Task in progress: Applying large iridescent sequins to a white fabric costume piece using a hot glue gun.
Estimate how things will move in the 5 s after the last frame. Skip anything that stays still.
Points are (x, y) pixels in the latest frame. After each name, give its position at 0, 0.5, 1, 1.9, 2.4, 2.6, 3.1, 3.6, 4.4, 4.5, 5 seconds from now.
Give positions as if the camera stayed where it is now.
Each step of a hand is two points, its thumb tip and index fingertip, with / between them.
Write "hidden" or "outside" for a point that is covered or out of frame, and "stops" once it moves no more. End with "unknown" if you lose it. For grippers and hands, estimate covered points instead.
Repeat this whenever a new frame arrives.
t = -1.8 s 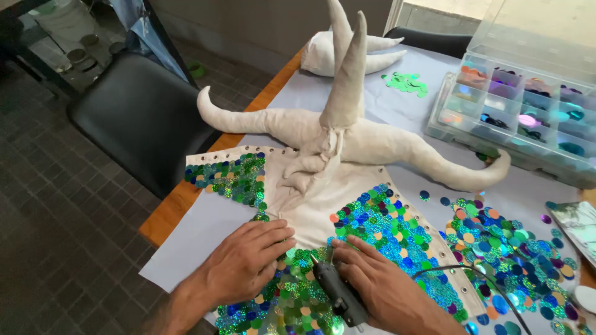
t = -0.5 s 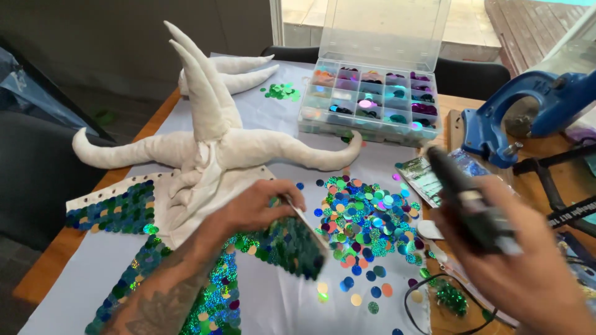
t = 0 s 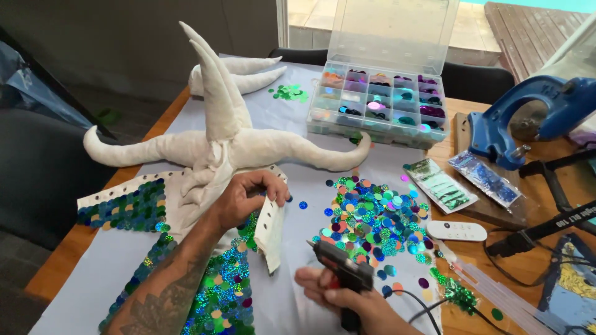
black hot glue gun: (346, 270) (366, 190) (295, 172) (417, 173) (325, 184) (323, 179) (518, 314) (561, 302) (522, 287) (519, 290) (511, 295)
white horned costume piece with sequins: (210, 191) (207, 192) (207, 191) (205, 194) (206, 191) (210, 192) (208, 189) (204, 182) stops
left hand: (268, 205)/(268, 200) (253, 203)/(252, 200) (236, 201)/(236, 199) (229, 199)/(226, 197) (222, 206)/(224, 202) (220, 199)/(217, 197) (212, 192)/(213, 191) (206, 187)/(209, 185) (211, 182)/(215, 185) (209, 184)/(215, 184) (211, 194)/(213, 183)
right hand: (330, 294)/(323, 277) (345, 206)/(344, 190) (273, 197)/(289, 179) (417, 190)/(428, 172) (311, 195)/(318, 184) (316, 195)/(323, 181) (495, 311)/(518, 297) (546, 308)/(565, 304) (505, 294)/(524, 291) (501, 292)/(522, 292) (498, 309)/(529, 296)

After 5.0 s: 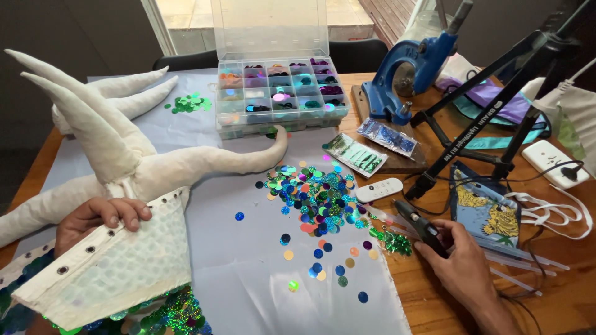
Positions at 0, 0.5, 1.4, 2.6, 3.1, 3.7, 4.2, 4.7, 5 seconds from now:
black hot glue gun: (424, 230) (406, 243) (392, 236) stops
white horned costume piece with sequins: (107, 228) (117, 230) (89, 238) (127, 233) stops
left hand: (112, 245)/(113, 230) (106, 237)/(111, 227) (48, 233)/(74, 212) (263, 219)/(266, 217) (287, 203)/(285, 183) (272, 172)/(266, 142) (272, 165)/(265, 153) (298, 213)/(290, 176) (312, 219)/(296, 182)
right hand: (419, 244)/(436, 225) (415, 260)/(426, 238) (167, 210)/(171, 207) (290, 153)/(288, 141) (296, 158)/(285, 148) (278, 154)/(273, 142) (275, 152)/(272, 144) (339, 201)/(323, 170) (326, 226)/(316, 176)

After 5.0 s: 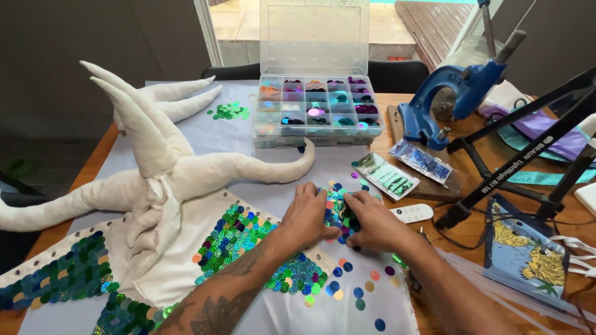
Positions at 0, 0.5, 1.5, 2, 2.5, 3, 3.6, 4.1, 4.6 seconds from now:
left hand: (337, 235)/(324, 197) (331, 208)/(330, 183) (303, 280)/(304, 273) (296, 280)/(296, 262) (302, 305)/(307, 286) (290, 287)/(289, 276) (301, 289)/(301, 274) (306, 294)/(307, 280) (315, 275)/(306, 264)
right hand: (351, 244)/(345, 193) (341, 213)/(343, 195) outside/(302, 308) (295, 334)/(285, 282) (333, 241)/(323, 211) (301, 270)/(299, 262) (324, 203)/(321, 199) (349, 178)/(351, 173) (393, 134)/(398, 132)

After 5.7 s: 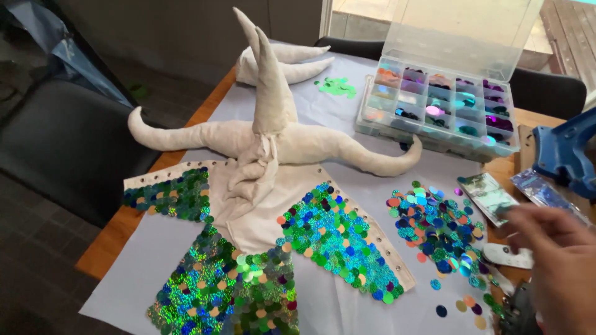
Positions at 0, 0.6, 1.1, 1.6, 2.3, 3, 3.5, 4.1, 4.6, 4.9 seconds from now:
pile of multicolored sequins: (436, 226) (436, 226) (436, 226) (452, 239) (430, 226) stops
small bunch of green sequins: (336, 87) (336, 87) (336, 87) (336, 87) (342, 99) (337, 91) (336, 102) (353, 102) (416, 208) (419, 213)
left hand: (28, 267)/(41, 268) (302, 234)/(300, 225) (371, 217)/(360, 215) (429, 245)/(433, 203) (367, 104)/(364, 99) (347, 100)/(342, 87) (342, 89)/(343, 89) (373, 107)/(375, 100) (426, 215)/(445, 210) (434, 187)/(457, 180)
right hand: (514, 215)/(514, 212) (433, 244)/(434, 241) (475, 235)/(487, 238) (417, 332)/(456, 307) (425, 287)/(446, 260) (390, 289)/(397, 276) (398, 288)/(408, 277) (447, 285)/(455, 259) (459, 283)/(472, 259) (450, 278)/(462, 252)

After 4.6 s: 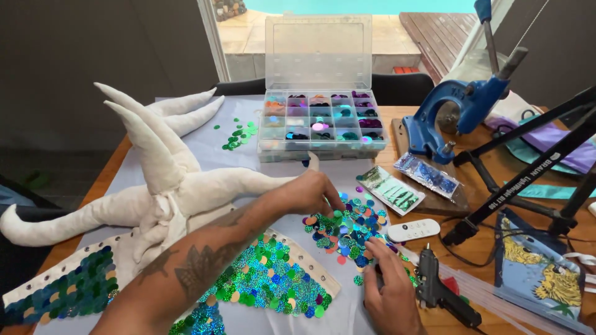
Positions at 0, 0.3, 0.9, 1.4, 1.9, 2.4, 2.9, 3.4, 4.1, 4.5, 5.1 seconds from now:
left hand: (328, 217)/(342, 208) (325, 190)/(342, 178) (253, 135)/(219, 116) (250, 133)/(253, 127) (230, 149)/(242, 144) (232, 146)/(237, 145) (310, 186)/(312, 180) (323, 207)/(331, 196) (232, 127)/(247, 116) (223, 151)/(249, 144) (228, 153)/(237, 156)
right hand: (368, 269)/(370, 244) (361, 267)/(364, 240) (349, 240)/(354, 213) (344, 247)/(353, 222) (344, 244)/(351, 219) (348, 245)/(351, 218) (356, 236)/(363, 212) (362, 218)/(363, 200) (351, 226)/(353, 205) stops

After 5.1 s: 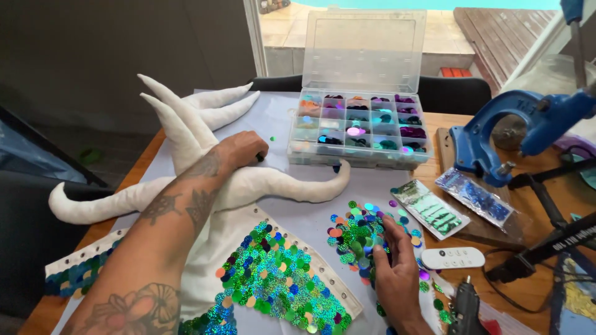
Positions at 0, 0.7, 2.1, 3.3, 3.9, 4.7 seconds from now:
left hand: (256, 153)/(265, 156) (328, 202)/(333, 194) (257, 155)/(268, 145) (267, 161)/(269, 151) (267, 154)/(271, 150) (266, 148)/(268, 150)

